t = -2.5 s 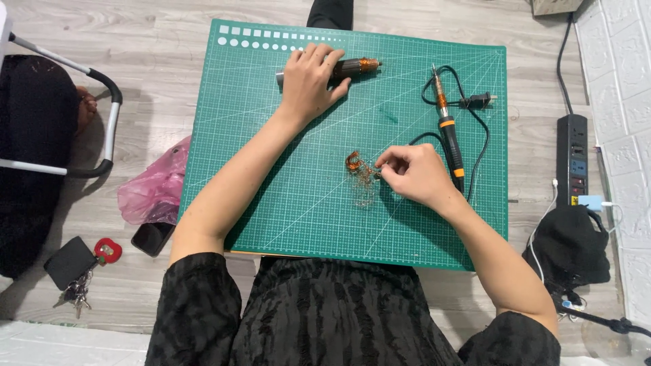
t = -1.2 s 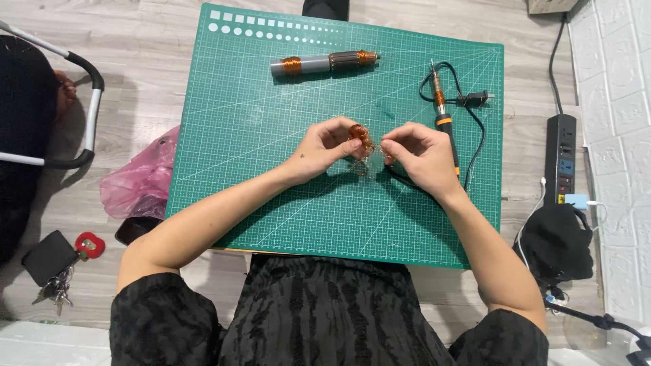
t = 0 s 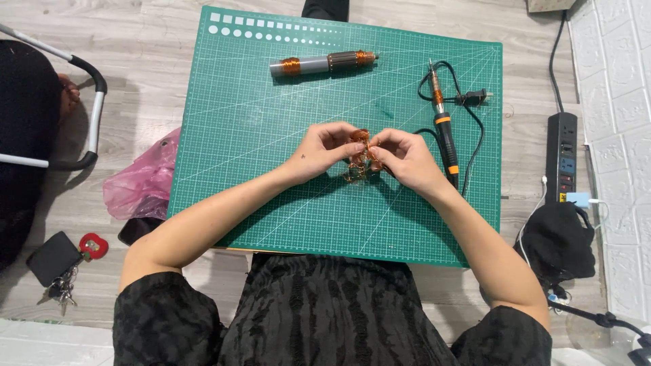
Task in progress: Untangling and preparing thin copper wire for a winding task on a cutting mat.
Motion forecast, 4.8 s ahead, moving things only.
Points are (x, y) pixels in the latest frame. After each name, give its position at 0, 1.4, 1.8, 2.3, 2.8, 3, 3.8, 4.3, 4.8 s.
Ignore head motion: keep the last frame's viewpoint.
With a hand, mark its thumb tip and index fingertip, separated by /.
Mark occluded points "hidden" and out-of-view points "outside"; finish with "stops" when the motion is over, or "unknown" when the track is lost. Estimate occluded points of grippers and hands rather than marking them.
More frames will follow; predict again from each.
tangled copper wire bundle: (361, 153) (357, 152) (357, 151) (354, 146) (355, 141) (356, 142) (358, 147) stops
left hand: (363, 146)/(367, 138) (366, 146)/(369, 136) (359, 145)/(364, 135) (353, 134)/(361, 124) (358, 145)/(362, 123) (358, 146)/(362, 125) (362, 150)/(363, 128) stops

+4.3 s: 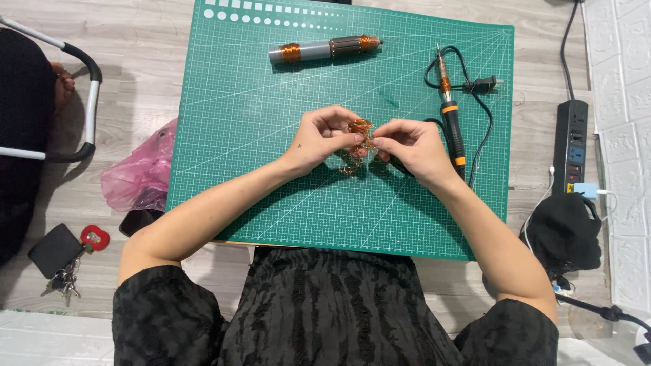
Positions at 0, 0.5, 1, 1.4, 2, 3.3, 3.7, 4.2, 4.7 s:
tangled copper wire bundle: (360, 140) (361, 143) (361, 143) (361, 144) (358, 139) (358, 140) (355, 135) (349, 129) (348, 120)
left hand: (361, 141)/(365, 122) (364, 141)/(365, 123) (362, 140)/(363, 122) (362, 141)/(363, 124) (361, 137)/(362, 120) (359, 138)/(365, 125) (353, 133)/(359, 122) (351, 127)/(354, 114) (345, 119)/(350, 104)
right hand: (377, 142)/(376, 135) (374, 145)/(372, 138) (375, 144)/(374, 131) (373, 142)/(389, 137) (370, 144)/(371, 137) (382, 138)/(378, 141) (389, 141)/(385, 132) (436, 131)/(430, 141) (400, 145)/(398, 159)

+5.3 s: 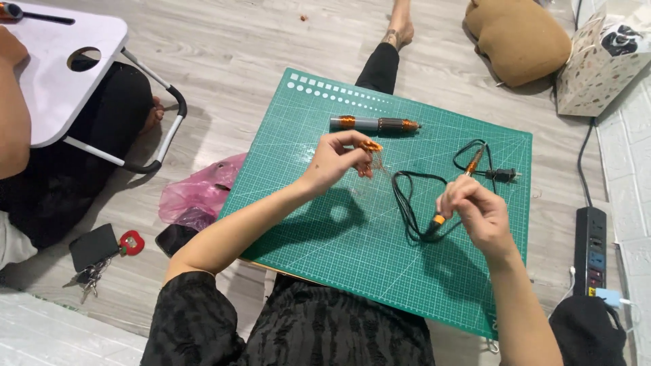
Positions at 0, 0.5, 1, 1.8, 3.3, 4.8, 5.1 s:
tangled copper wire bundle: (370, 158) (346, 123) (306, 105) (288, 101) (286, 96) (357, 141) (353, 134)
left hand: (367, 156)/(375, 147) (342, 123)/(350, 114) (303, 101)/(307, 96) (284, 92)/(286, 91) (281, 86)/(288, 84) (360, 140)/(358, 126) (353, 132)/(354, 121)
right hand: (454, 200)/(447, 208) (454, 195)/(447, 193) (529, 208)/(524, 213) (535, 174)/(545, 182) (513, 217)/(523, 226) (402, 214)/(400, 202) (401, 215)/(410, 216)

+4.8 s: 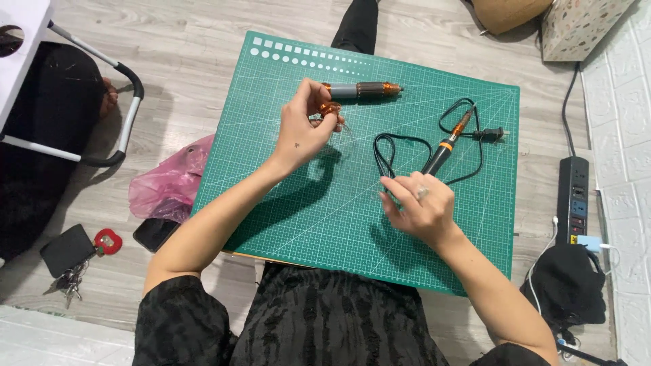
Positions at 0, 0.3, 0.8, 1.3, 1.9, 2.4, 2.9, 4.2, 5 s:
tangled copper wire bundle: (331, 114) (325, 107) (276, 76) (220, 43) (167, 92) (304, 102) (351, 159) (355, 166) (356, 176)
left hand: (334, 112)/(330, 97) (326, 104)/(325, 91) (276, 74)/(279, 53) (217, 40)/(207, 20) (161, 91)/(171, 62) (301, 101)/(306, 89) (350, 152)/(357, 143) (352, 163)/(360, 152) (356, 173)/(360, 156)
right hand: (385, 191)/(382, 177) (383, 191)/(393, 191) (445, 143)/(436, 140) (557, 124)/(548, 114) (615, 124)/(608, 120) (558, 60)/(589, 42) (379, 175)/(372, 155) (401, 166)/(386, 160) (375, 172)/(374, 173)

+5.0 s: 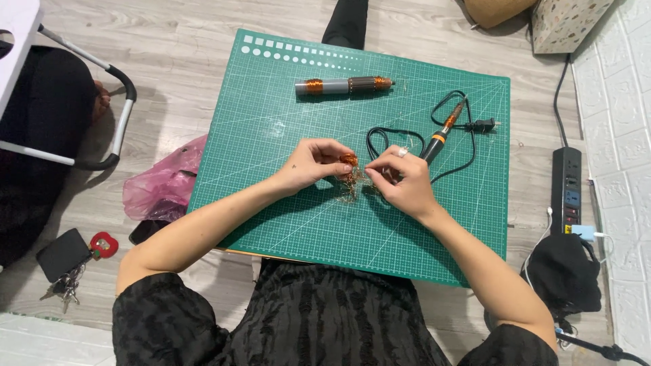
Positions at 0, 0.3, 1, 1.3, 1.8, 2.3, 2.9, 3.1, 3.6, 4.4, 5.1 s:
tangled copper wire bundle: (350, 173) (349, 173) (350, 171) (354, 172) (354, 177) (353, 179) (352, 180) (353, 178) (350, 174) (340, 157) (327, 142)
left hand: (349, 169)/(353, 153) (351, 171)/(354, 154) (350, 167)/(341, 162) (354, 166)/(356, 157) (355, 172)/(357, 168) (353, 179)/(353, 177) (354, 178)/(355, 175) (352, 173)/(350, 173) (347, 167)/(344, 170) (337, 150)/(335, 154) (323, 133)/(322, 139)
right hand: (369, 168)/(367, 169) (364, 171)/(363, 170) (365, 175)/(367, 164) (366, 170)/(370, 162) (369, 165)/(369, 159) (360, 179)/(360, 177) (358, 186)/(360, 182) (357, 190)/(366, 191) (365, 188)/(373, 195) (374, 180)/(366, 182) (380, 201)/(364, 197)

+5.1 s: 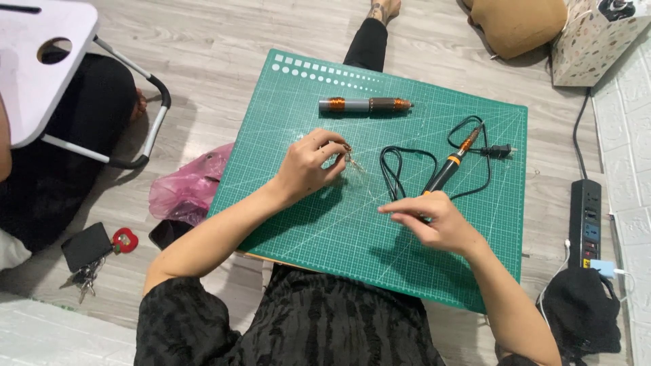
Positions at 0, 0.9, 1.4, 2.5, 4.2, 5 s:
tangled copper wire bundle: (347, 157) (340, 144) (345, 142) (342, 142) (200, 96) (138, 113)
left hand: (343, 148)/(342, 154) (337, 140)/(338, 143) (343, 144)/(344, 141) (344, 147)/(349, 136) (206, 94)/(204, 83) (135, 119)/(134, 113)
right hand: (396, 215)/(381, 211) (413, 225)/(396, 234) (417, 199)/(395, 194) (417, 221)/(394, 238) unknown

